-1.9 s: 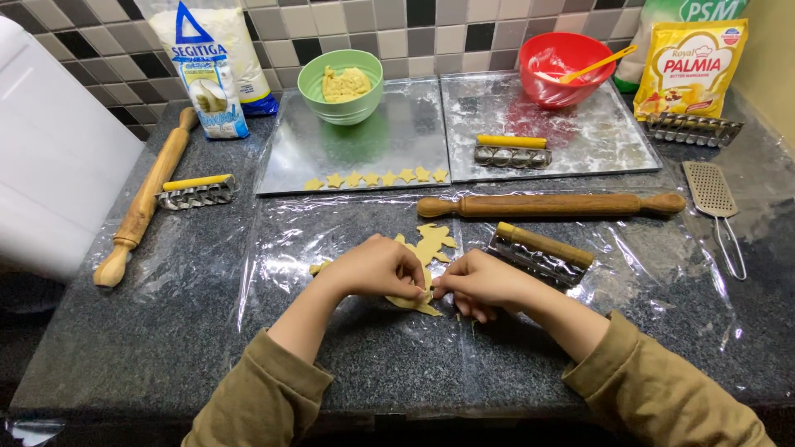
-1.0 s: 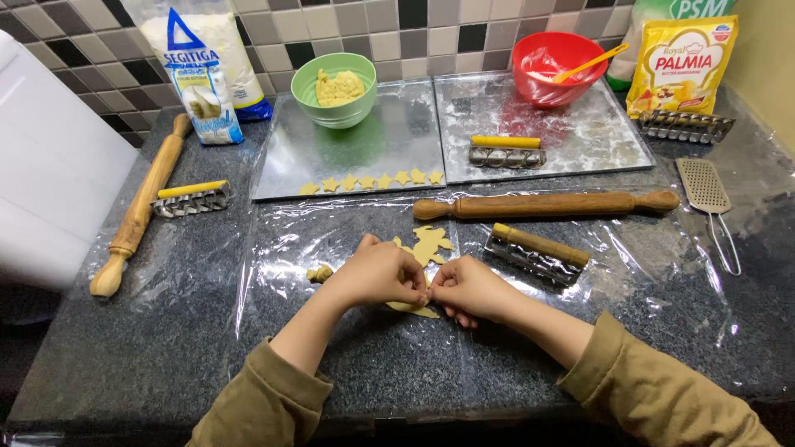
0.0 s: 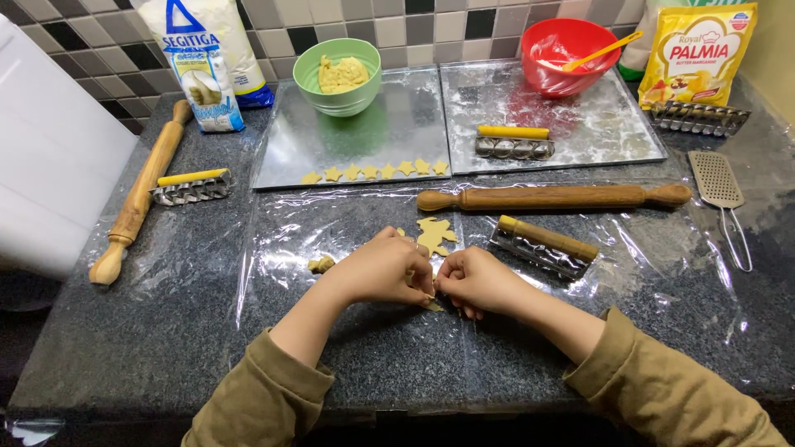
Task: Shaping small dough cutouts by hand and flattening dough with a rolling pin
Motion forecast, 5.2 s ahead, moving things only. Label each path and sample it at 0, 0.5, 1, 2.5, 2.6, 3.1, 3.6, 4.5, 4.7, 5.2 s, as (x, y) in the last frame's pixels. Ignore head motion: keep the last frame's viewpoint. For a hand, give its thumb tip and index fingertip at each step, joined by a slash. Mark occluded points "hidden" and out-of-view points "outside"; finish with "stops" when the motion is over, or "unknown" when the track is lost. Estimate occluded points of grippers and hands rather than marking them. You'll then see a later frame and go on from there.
star-shaped dough cutout: hidden hidden (430, 293) (430, 290) (430, 288) (450, 243) (451, 229) stops
left hand: (427, 305)/(422, 294) (422, 300)/(416, 288) (425, 297)/(420, 289) (422, 308)/(413, 295) (423, 308)/(412, 296) (428, 309)/(426, 293) (443, 236)/(434, 226) (445, 236)/(443, 230) stops
right hand: (435, 287)/(442, 295) (445, 274)/(445, 277) (430, 301)/(426, 289) (434, 300)/(434, 298) (433, 300)/(434, 298) (453, 241)/(445, 244) (452, 241)/(446, 226) (456, 232)/(451, 225) stops

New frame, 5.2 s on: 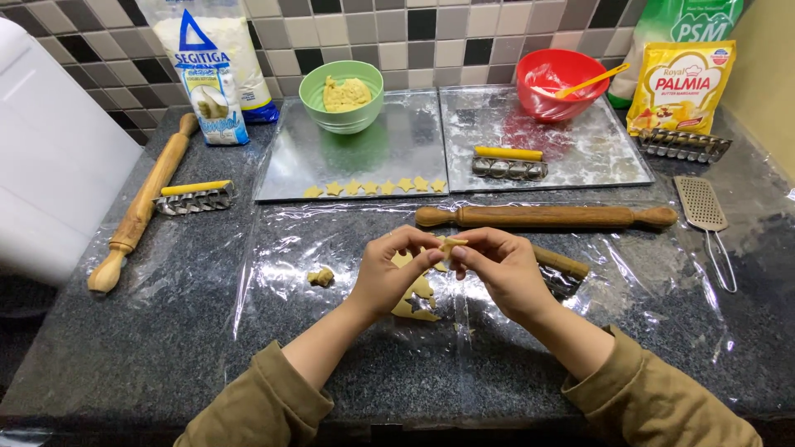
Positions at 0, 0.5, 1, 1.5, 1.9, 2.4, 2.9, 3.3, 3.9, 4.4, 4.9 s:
left hand: (443, 254)/(441, 248) (442, 250)/(440, 253) (443, 253)/(439, 251) (439, 243)/(440, 244) (439, 242)/(438, 238) (451, 258)/(445, 238) (445, 244)/(441, 243) (440, 237)/(439, 238) (439, 243)/(437, 239) (433, 236)/(440, 247) (445, 251)/(441, 237)
right hand: (453, 251)/(449, 239) (451, 252)/(450, 246) (448, 255)/(447, 249) (446, 259)/(450, 228) (452, 246)/(452, 234) (444, 257)/(445, 256) (446, 255)/(443, 250) (455, 240)/(447, 240) (442, 254)/(440, 255) (449, 249)/(445, 247) (445, 246)/(444, 240)

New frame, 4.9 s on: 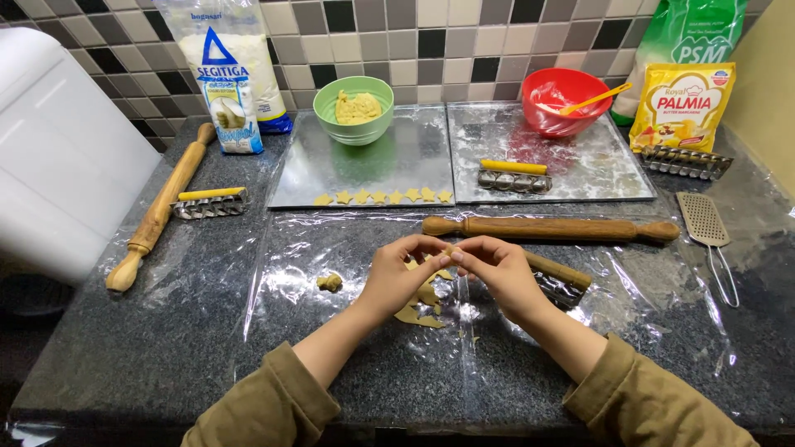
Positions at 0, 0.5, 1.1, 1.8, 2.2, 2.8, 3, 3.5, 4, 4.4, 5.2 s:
star-shaped dough cutout: (448, 252) (444, 257) (456, 159) (501, 213) (503, 217) (519, 233) (526, 233) (525, 240) (519, 232) (517, 238) (514, 239)
left hand: (451, 259)/(448, 245) (447, 264)/(448, 250) (454, 165)/(454, 163) (482, 208)/(489, 208) (504, 245)/(509, 210) (520, 249)/(514, 242) (519, 246)/(519, 241) (520, 242)/(518, 232) (518, 246)/(518, 232) (514, 242)/(514, 162) (499, 246)/(504, 237)
right hand: (452, 254)/(451, 248) (448, 261)/(448, 256) (459, 162)/(458, 154) (528, 211)/(517, 211) (514, 230)/(509, 238) (544, 234)/(546, 241) (554, 226)/(549, 238) (541, 233)/(541, 238) (535, 225)/(527, 229) (542, 220)/(527, 223) (530, 225)/(524, 229)

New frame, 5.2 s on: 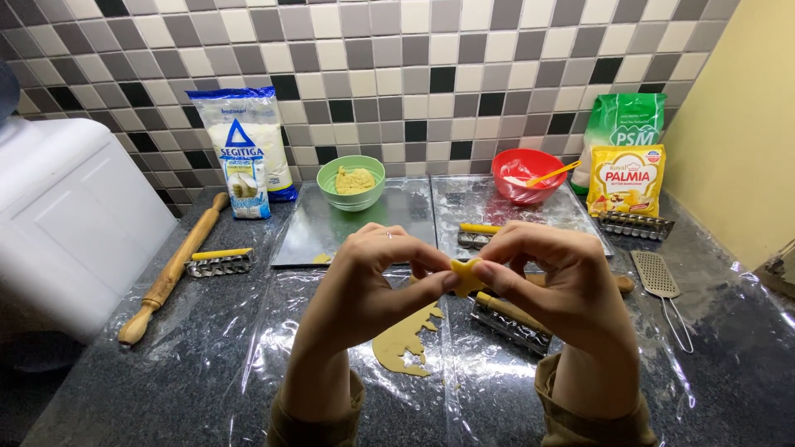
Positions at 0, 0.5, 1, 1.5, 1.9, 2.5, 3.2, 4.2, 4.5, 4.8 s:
star-shaped dough cutout: (465, 276) (466, 282) (470, 281) (459, 260) (463, 238) (450, 243) (455, 241) (470, 248) stops
left hand: (454, 281)/(457, 274) (458, 288)/(451, 288) (462, 276)/(459, 274) (448, 253)/(450, 249) (449, 247)/(438, 247) (454, 256)/(445, 236) (453, 251)/(444, 245) (455, 264)/(450, 261) (467, 275)/(455, 259) (464, 267)/(452, 263)
right hand: (475, 266)/(472, 269) (478, 272)/(482, 273) (478, 271)/(482, 273) (458, 275)/(455, 265) (461, 258)/(463, 250) (466, 261)/(460, 255) (471, 265)/(465, 253) (485, 257)/(481, 230) (479, 254)/(479, 243) (480, 254)/(478, 243)

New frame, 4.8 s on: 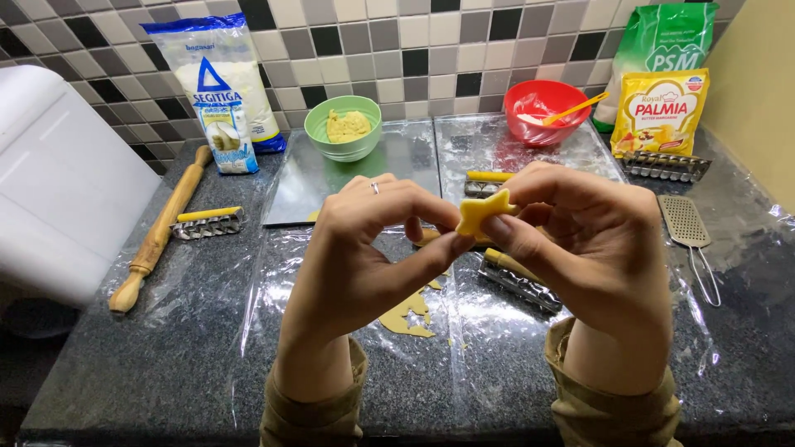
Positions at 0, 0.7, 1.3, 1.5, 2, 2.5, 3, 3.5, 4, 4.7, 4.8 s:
star-shaped dough cutout: (483, 214) (463, 194) (416, 276) (420, 277) (350, 240) (291, 208) (299, 213) stops
metal cookie cutter with wooden handle: (522, 282) (522, 282) (522, 282) (522, 282) (522, 282) (522, 282) (522, 282) (522, 282) (522, 282) (504, 273) (480, 259)
left hand: (473, 243)/(457, 238) (463, 221)/(455, 216) (421, 253)/(429, 258) (427, 257)/(431, 256) (425, 262)/(429, 258) (291, 207)/(293, 201) (300, 208)/(300, 208) (290, 206)/(292, 202) (294, 202)/(294, 200) (397, 281)/(407, 267) (397, 282)/(399, 269)
right hand: (494, 225)/(490, 209) (471, 204)/(470, 201) (424, 277)/(420, 281) (430, 262)/(428, 270) (427, 272)/(430, 263) (430, 264)/(430, 261) (426, 270)/(425, 265) (426, 274)/(423, 269) (471, 236)/(472, 235) (499, 269)/(513, 267) (484, 259)/(482, 244)

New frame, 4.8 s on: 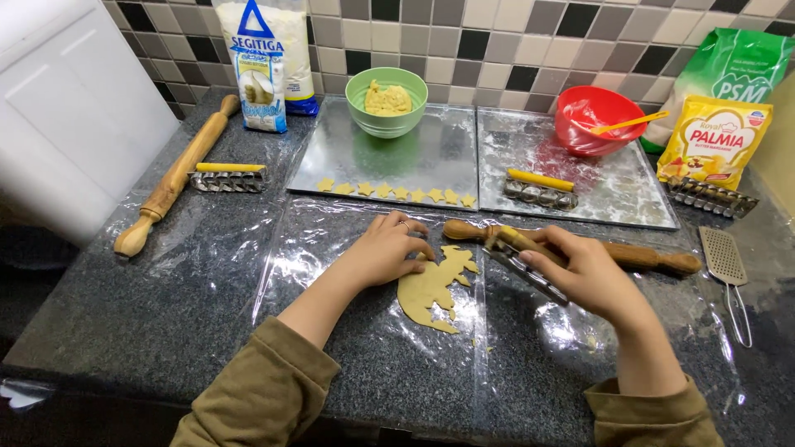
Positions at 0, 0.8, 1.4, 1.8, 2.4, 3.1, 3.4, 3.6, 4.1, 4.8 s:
metal cookie cutter with wooden handle: (530, 262) (456, 297) (455, 297) (454, 296) (452, 298) (456, 295) (456, 296) (456, 292) (458, 294) (469, 294)
left hand: (422, 271)/(426, 258) (424, 272)/(426, 259) (423, 271)/(426, 259) (457, 261)/(478, 239) (453, 263)/(470, 250) (455, 262)/(473, 249) (455, 264)/(473, 254) (453, 261)/(472, 251) (455, 264)/(471, 255) (453, 244)/(468, 223)
right hand: (526, 262)/(525, 246) (458, 296)/(449, 274) (459, 297)/(450, 274) (456, 296)/(449, 275) (454, 298)/(451, 280) (455, 296)/(452, 278) (455, 296)/(449, 280) (455, 293)/(452, 275) (456, 295)/(452, 282) (467, 281)/(460, 268)

